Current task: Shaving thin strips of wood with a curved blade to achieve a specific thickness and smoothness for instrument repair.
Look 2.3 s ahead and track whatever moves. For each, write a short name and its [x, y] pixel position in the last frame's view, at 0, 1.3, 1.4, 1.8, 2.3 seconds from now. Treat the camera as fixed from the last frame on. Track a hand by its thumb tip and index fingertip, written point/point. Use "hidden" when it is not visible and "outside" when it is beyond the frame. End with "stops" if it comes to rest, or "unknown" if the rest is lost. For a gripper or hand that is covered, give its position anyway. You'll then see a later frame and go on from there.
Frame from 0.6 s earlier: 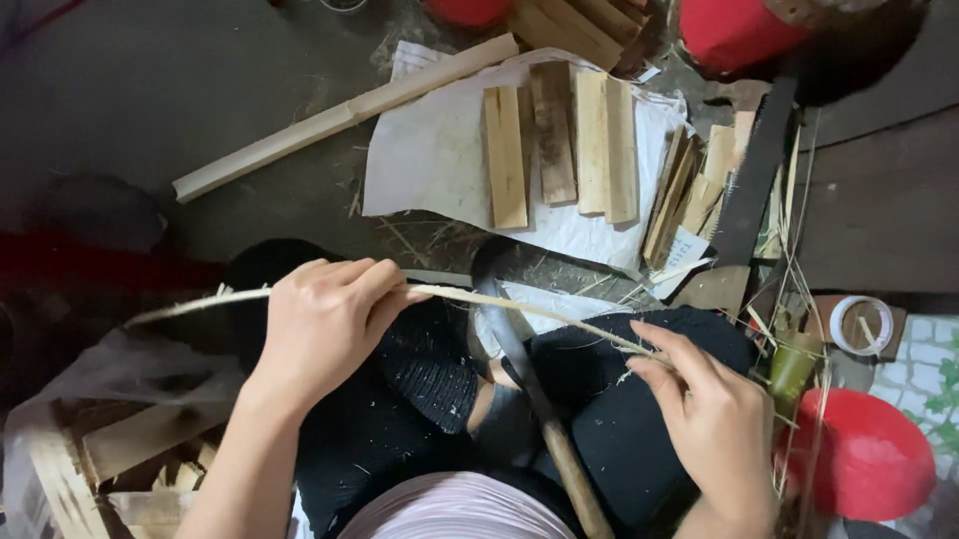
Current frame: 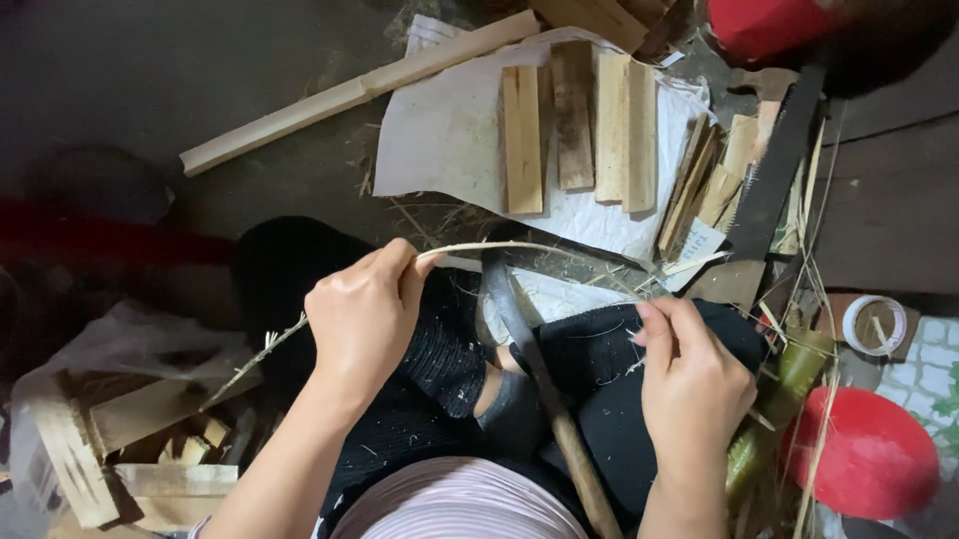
thin flexible bamboo strip: [432, 255] [475, 138] [488, 160] [535, 133] [539, 176]
left hand: [424, 251]/[397, 284] [237, 148]/[112, 79] [269, 145]/[197, 89] [353, 213]/[343, 221] [346, 236]/[329, 223]
right hand: [653, 308]/[653, 309] [719, 282]/[719, 268] [713, 283]/[712, 270] [708, 250]/[702, 257] [755, 263]/[748, 246]

